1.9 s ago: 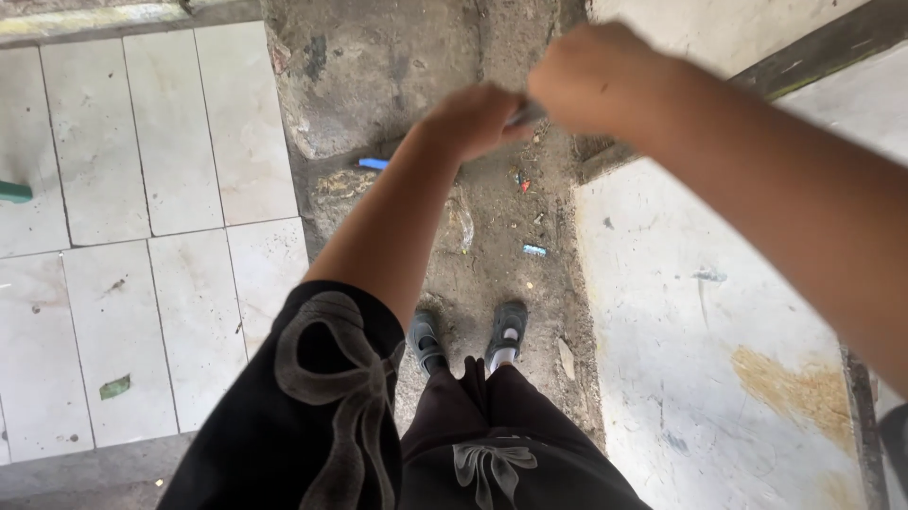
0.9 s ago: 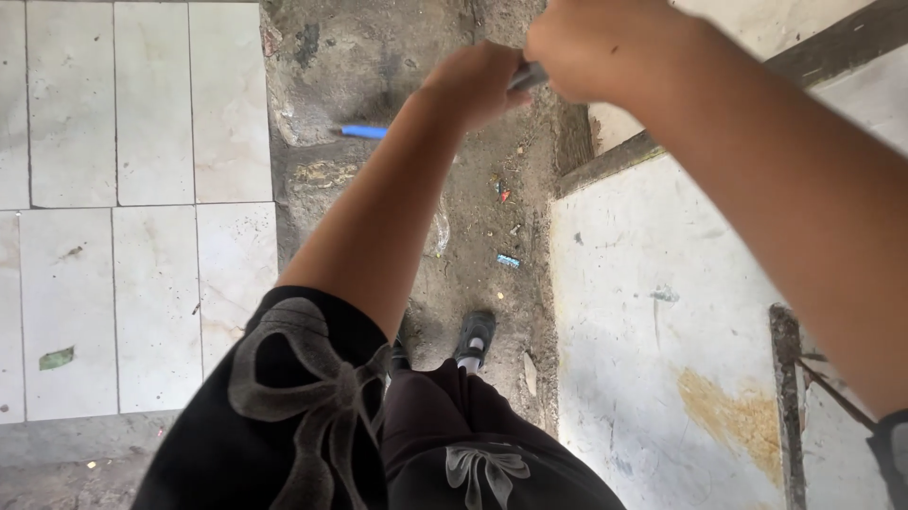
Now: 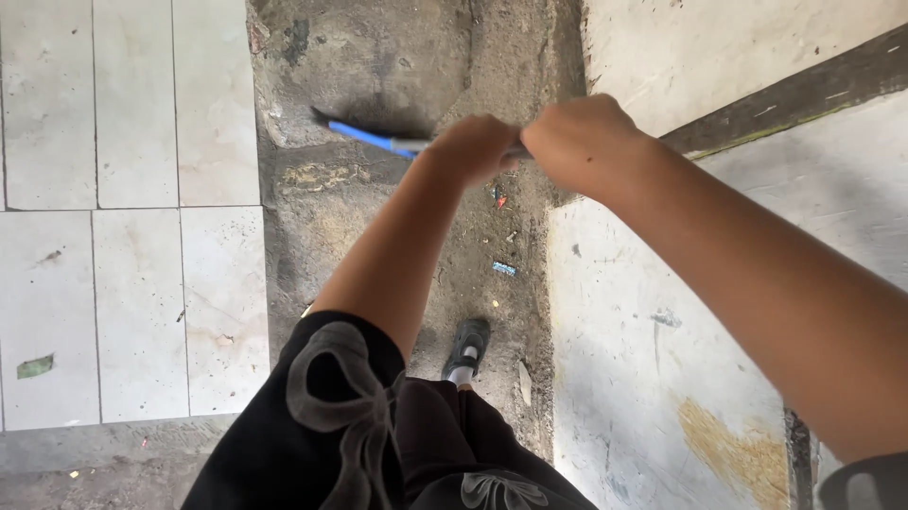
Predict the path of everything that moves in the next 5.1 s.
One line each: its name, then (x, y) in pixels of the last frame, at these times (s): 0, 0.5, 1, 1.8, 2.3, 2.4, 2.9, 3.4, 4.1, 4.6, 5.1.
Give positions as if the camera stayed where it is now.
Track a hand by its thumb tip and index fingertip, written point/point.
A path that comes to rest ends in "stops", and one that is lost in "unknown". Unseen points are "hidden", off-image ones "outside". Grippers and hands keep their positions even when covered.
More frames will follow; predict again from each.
blue broom with grey handle: (389, 144) (393, 160) (463, 128) (488, 95) (496, 152) (484, 157) (551, 128) (560, 301) (525, 263) (466, 317) (460, 240)
left hand: (517, 158)/(517, 153) (586, 106)/(576, 100) (587, 163)/(580, 152) (664, 105)/(657, 88) (605, 205)/(604, 202) (618, 200)/(619, 196) (653, 196)/(645, 201) (666, 297)/(668, 292) (603, 326)/(606, 311) (598, 312)/(588, 306) (548, 292)/(552, 280)
right hand: (562, 141)/(566, 146) (659, 60)/(661, 79) (638, 166)/(633, 171) (677, 104)/(671, 102) (674, 180)/(655, 234) (704, 163)/(682, 222) (702, 197)/(686, 240) (757, 304)/(753, 353) (601, 349)/(595, 359) (657, 317)/(654, 365) (546, 307)/(540, 327)

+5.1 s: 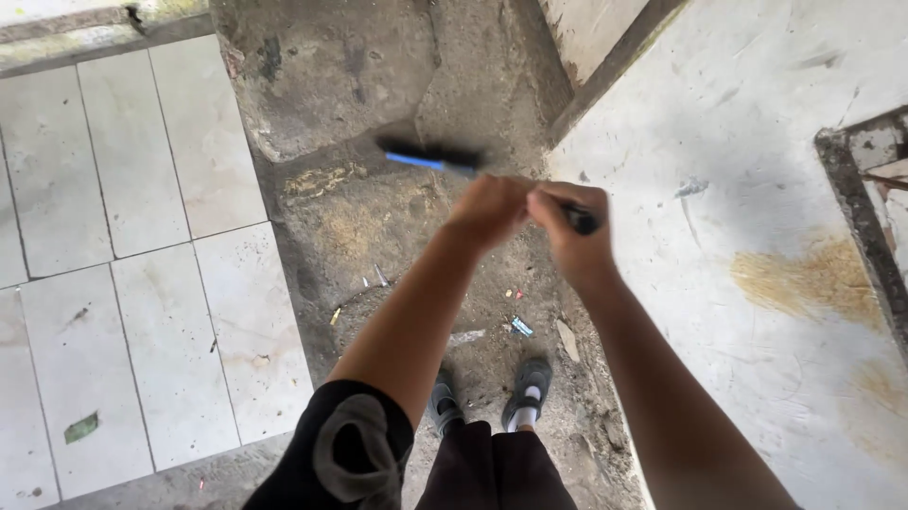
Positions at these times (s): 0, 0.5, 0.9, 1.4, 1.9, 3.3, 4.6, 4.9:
blue broom with grey handle: (437, 163) (422, 239) (488, 95) (533, 231) (540, 236) (288, 316) (234, 422) (342, 500)
left hand: (539, 206)/(542, 195) (578, 212)/(570, 208) (561, 145)/(568, 125) (642, 234)/(640, 223) (695, 186)/(687, 177) (392, 311)/(394, 305) (332, 355)/(331, 364) (383, 402)/(380, 391)
right hand: (531, 198)/(530, 220) (597, 156)/(615, 192) (550, 131)/(552, 152) (677, 194)/(691, 231) (780, 145)/(808, 195) (350, 342)/(371, 366) (271, 391)/(307, 413) (310, 402)/(343, 420)

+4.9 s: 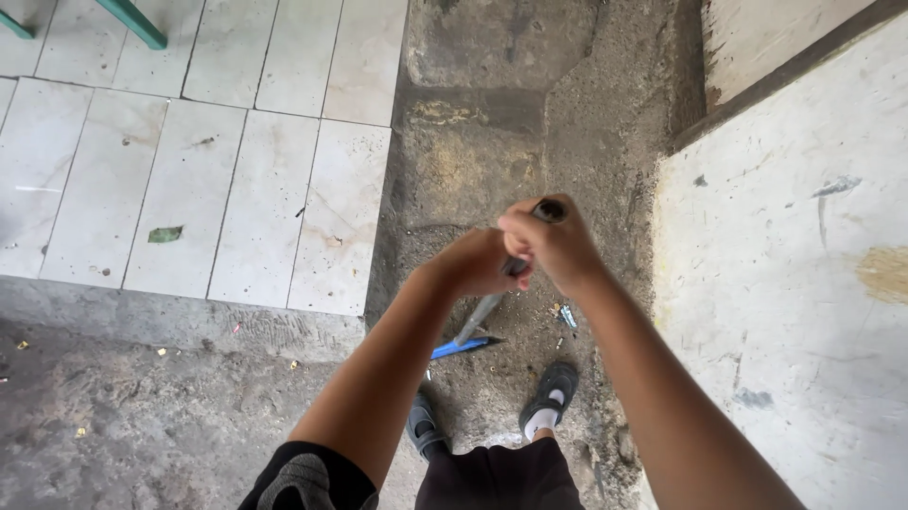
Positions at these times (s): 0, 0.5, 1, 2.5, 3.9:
blue broom with grey handle: (465, 337) (460, 200) (521, 300) (446, 207) hidden
left hand: (517, 281)/(517, 273) (528, 226)/(528, 228) (565, 263)/(564, 252) (567, 169)/(549, 142) outside
right hand: (507, 223)/(533, 247) (532, 214)/(545, 242) (568, 206)/(587, 240) (592, 90)/(605, 107) outside

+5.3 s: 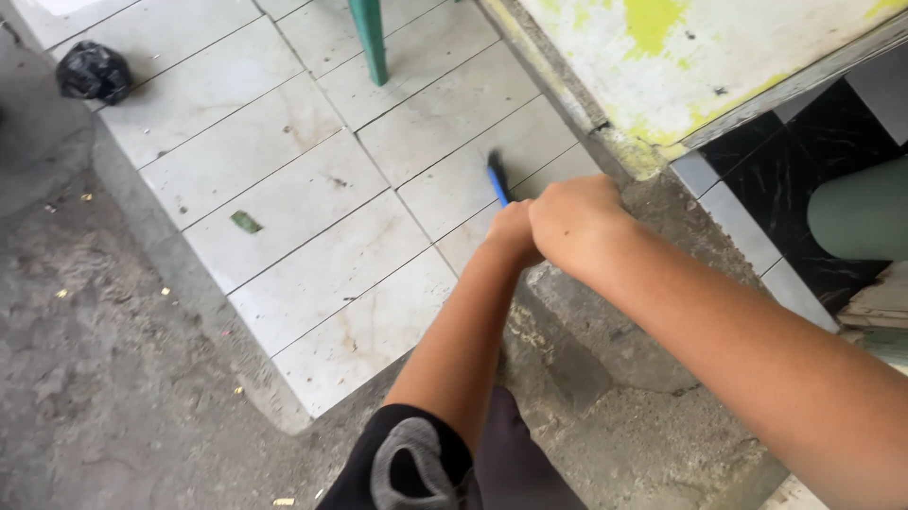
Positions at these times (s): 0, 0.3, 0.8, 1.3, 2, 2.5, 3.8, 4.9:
blue broom with grey handle: (499, 188) (378, 230) (141, 405) (381, 260) (276, 328) (118, 452) (115, 452) (131, 378)
left hand: (556, 236)/(547, 231) (430, 282)/(423, 272) (344, 350)/(317, 350) (471, 290)/(460, 274) (321, 378)/(316, 375) (311, 316)/(308, 311) (248, 337)/(243, 347) (226, 376)/(223, 385)
right hand: (567, 232)/(566, 235) (421, 292)/(423, 286) (325, 345)/(348, 337) (426, 288)/(439, 286) (281, 433)/(289, 425) (245, 320)/(252, 322) (153, 336)/(191, 361) (93, 412)/(146, 437)

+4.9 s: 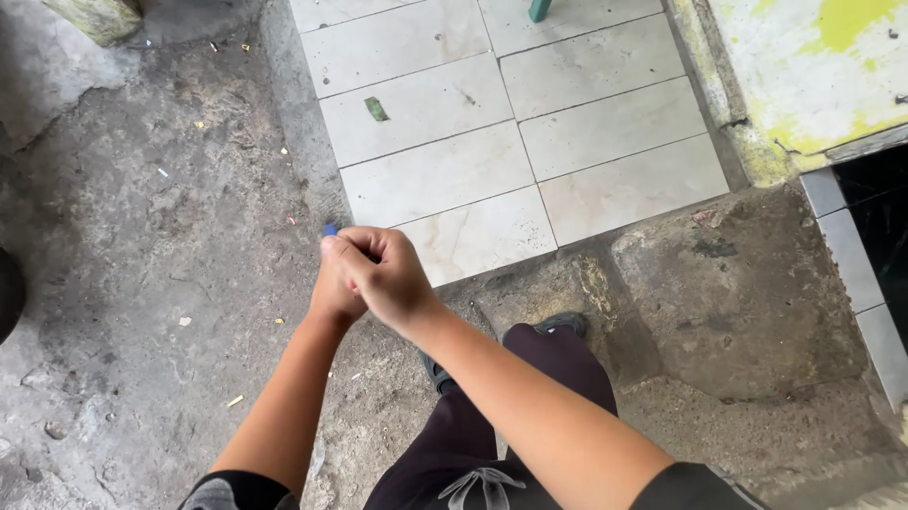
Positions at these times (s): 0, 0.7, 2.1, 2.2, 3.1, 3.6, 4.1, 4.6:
blue broom with grey handle: (331, 231) (642, 12) (650, 33) (616, 42) (307, 138) (643, 4) (712, 4) (580, 77)
green leaf: (376, 109) (376, 109) (376, 109) (376, 109) (245, 127) (229, 161) stops
left hand: (377, 262)/(373, 269) (707, 52)/(694, 50) (691, 88)/(684, 83) (662, 100)/(661, 94) (458, 147)/(462, 136) (736, 21)/(735, 12) (708, 85)/(709, 76) (543, 145)/(543, 141)
right hand: (331, 243)/(368, 279) outside/(760, 9) (713, 56)/(713, 64) (683, 70)/(683, 80) (466, 135)/(485, 129) outside (681, 87)/(695, 71) (543, 119)/(538, 116)

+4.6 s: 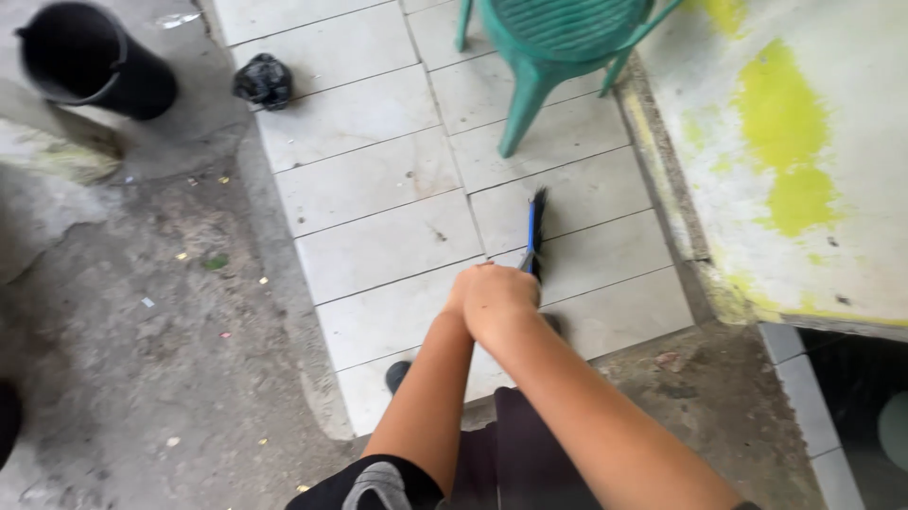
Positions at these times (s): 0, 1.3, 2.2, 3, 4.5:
blue broom with grey handle: (533, 241) (367, 292) (600, 104) (577, 17) (566, 35)
left hand: (501, 290)/(502, 284) (590, 191)/(576, 164) (641, 220)/(648, 203) (644, 78)/(643, 72) (651, 30)/(640, 33)
right hand: (486, 301)/(484, 291) (604, 126)/(599, 143) (653, 228)/(660, 214) (674, 74)/(675, 76) outside

